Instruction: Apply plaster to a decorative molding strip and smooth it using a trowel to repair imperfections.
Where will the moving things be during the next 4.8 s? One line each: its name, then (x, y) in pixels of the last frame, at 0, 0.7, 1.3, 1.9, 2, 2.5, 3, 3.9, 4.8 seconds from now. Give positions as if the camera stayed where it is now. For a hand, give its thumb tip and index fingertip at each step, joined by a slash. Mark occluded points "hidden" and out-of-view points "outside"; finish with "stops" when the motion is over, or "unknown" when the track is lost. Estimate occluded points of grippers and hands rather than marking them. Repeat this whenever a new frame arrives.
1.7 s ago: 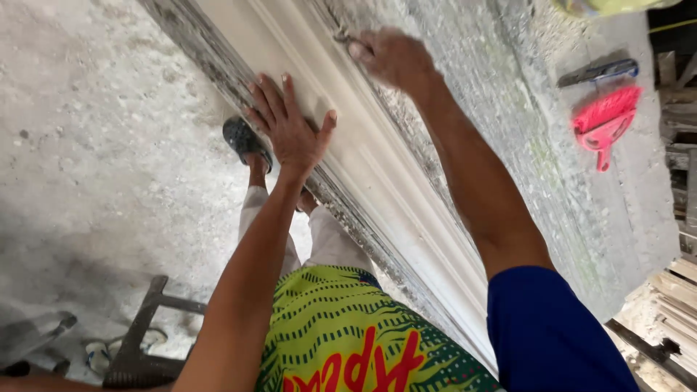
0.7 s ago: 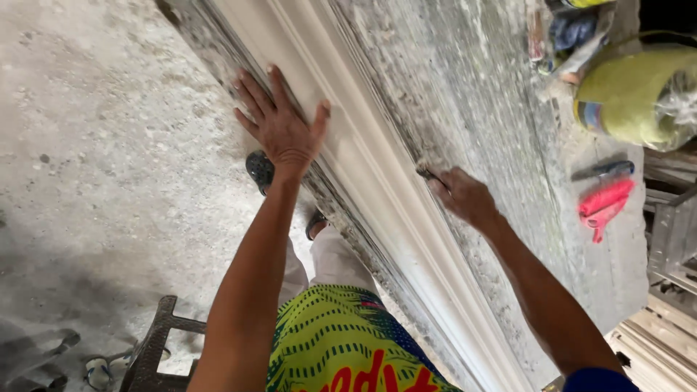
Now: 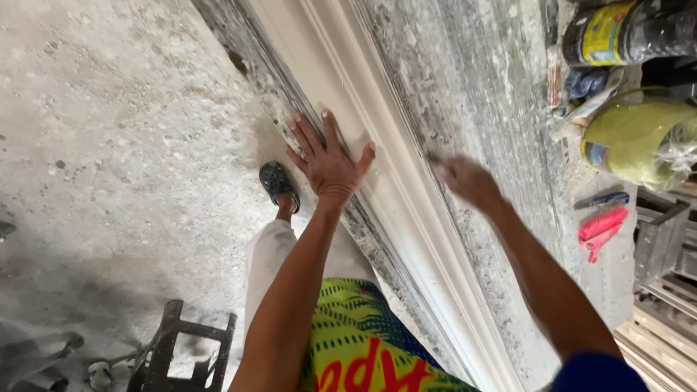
small metal trowel (putty knife): (435, 160) (423, 139) (390, 64) outside outside outside outside outside outside
left hand: (369, 145)/(322, 114) (369, 146)/(325, 117) outside outside outside outside outside outside outside
right hand: (437, 165)/(429, 151) (429, 150)/(425, 133) (394, 67)/(393, 52) outside outside outside outside outside outside

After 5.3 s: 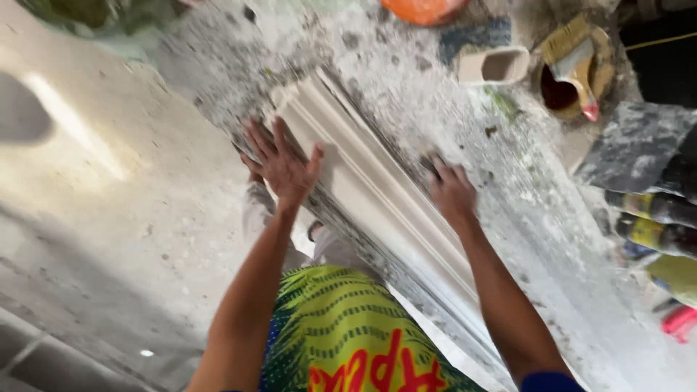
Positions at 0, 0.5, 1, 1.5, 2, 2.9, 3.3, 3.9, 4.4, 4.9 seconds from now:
small metal trowel (putty knife): (430, 166) (358, 85) (325, 41) (305, 30) (263, 36) (196, 35) (213, 65) (147, 89) (259, 178) (299, 179)
left hand: (319, 142)/(270, 114) (264, 117)/(231, 78) (300, 40)/(307, 1) (295, 42)/outside (237, 33)/(242, 17) (142, 8)/(160, 17) (179, 32)/(196, 49) (97, 20)/(111, 56) (130, 12)/outside (249, 105)/(249, 86)
right hand: (423, 167)/(428, 147) (361, 97)/(364, 76) (330, 64)/(326, 40) (343, 40)/(324, 29) (276, 42)/(271, 34) (197, 40)/(217, 52) (223, 64)/(221, 61) (140, 104)/(156, 90) (253, 189)/(263, 174) (299, 198)/(301, 193)

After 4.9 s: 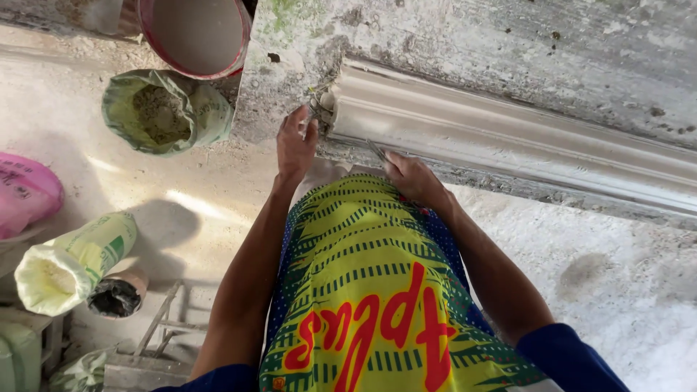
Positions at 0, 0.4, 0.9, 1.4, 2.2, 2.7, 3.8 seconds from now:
small metal trowel (putty knife): (378, 151) (363, 148) (319, 150) (316, 151) (315, 141) (325, 133) (328, 120)
left hand: (312, 120)/(303, 106) (312, 105)/(313, 79) (305, 117)/(321, 102) (306, 120)/(316, 109) (326, 95)/(335, 98) (355, 99)/(348, 98) (322, 102)/(321, 96)
right hand: (387, 165)/(386, 162) (376, 165)/(375, 147) (308, 176)/(315, 179) (299, 165)/(306, 169) (300, 157)/(303, 165) (307, 148)/(308, 157) (312, 141)/(314, 150)

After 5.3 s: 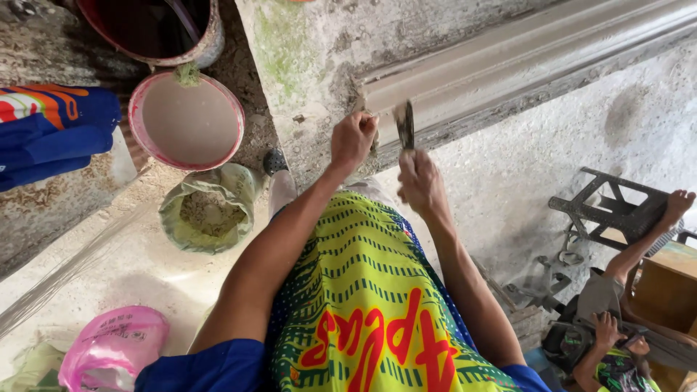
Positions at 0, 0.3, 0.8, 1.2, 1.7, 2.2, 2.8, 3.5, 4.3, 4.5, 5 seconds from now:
small metal trowel (putty knife): (406, 131) (374, 142) (376, 134) (380, 130) (373, 118) (370, 155) (374, 147) (367, 121) (344, 127) (356, 152) (311, 87)
left hand: (378, 117)/(372, 122) (392, 106)/(377, 109) (398, 119)/(380, 107) (414, 94)/(398, 104) (398, 118)/(385, 109) (389, 115)/(377, 103) (391, 106)/(380, 101) (388, 117)/(373, 102) (372, 55)/(362, 50) (240, 55)/(240, 63) (260, 133)/(264, 132)
right hand: (404, 151)/(403, 165) (378, 165)/(383, 172) (376, 145)/(382, 150) (374, 145)/(379, 150) (370, 129)/(373, 141) (371, 173)/(375, 167) (373, 166)/(369, 160) (356, 132)/(354, 132) (352, 145)/(354, 127) (367, 173)/(365, 152) (325, 104)/(320, 83)

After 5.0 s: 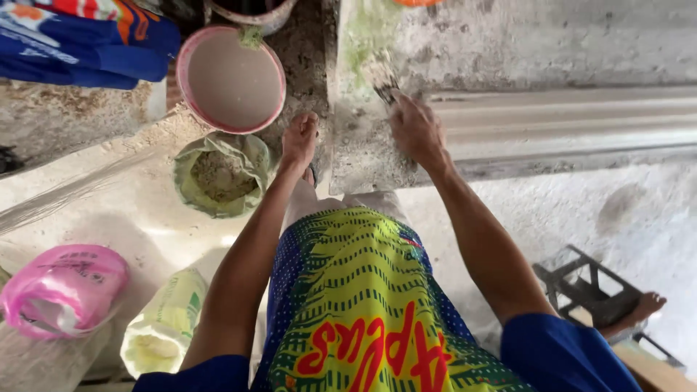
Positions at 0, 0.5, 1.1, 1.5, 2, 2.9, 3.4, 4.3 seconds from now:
small metal trowel (putty knife): (388, 91) (338, 79) (342, 73) (443, 64) (379, 68) (349, 64) (361, 70) (362, 81)
left hand: (314, 118)/(317, 118) (310, 121)/(316, 124) (291, 115)/(301, 117) (279, 125)/(289, 125) (311, 65)/(330, 78) (306, 60)/(324, 70) (311, 69)/(330, 76) (311, 100)/(324, 106)
right hand: (397, 111)/(397, 90) (364, 102)/(351, 82) (372, 89)/(356, 79) (468, 76)/(453, 67) (417, 68)/(400, 69) (380, 56)/(371, 57) (391, 74)/(381, 72) (392, 89)/(374, 79)

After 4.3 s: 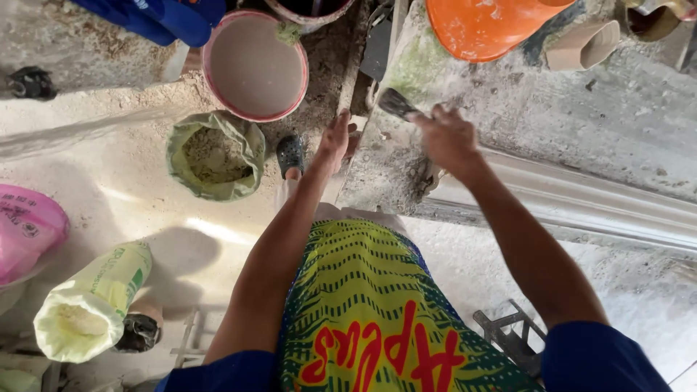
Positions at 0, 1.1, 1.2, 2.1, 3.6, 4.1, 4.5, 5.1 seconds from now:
small metal trowel (putty knife): (402, 108) (417, 221) (418, 208) (432, 169) (417, 182) (411, 179) (421, 132) (372, 159)
left hand: (343, 109)/(350, 117) (389, 132)/(384, 109) (415, 140)/(418, 115) (418, 155)/(421, 138) (391, 139)/(391, 124) (390, 129)/(391, 112) (373, 124)/(373, 110) (325, 134)/(327, 131)
right hand: (428, 123)/(413, 109) (410, 233)/(421, 219) (409, 233)/(421, 220) (413, 192)/(420, 177) (405, 203)/(420, 192) (402, 203)/(415, 184) (419, 168)/(421, 156) (391, 175)/(394, 191)

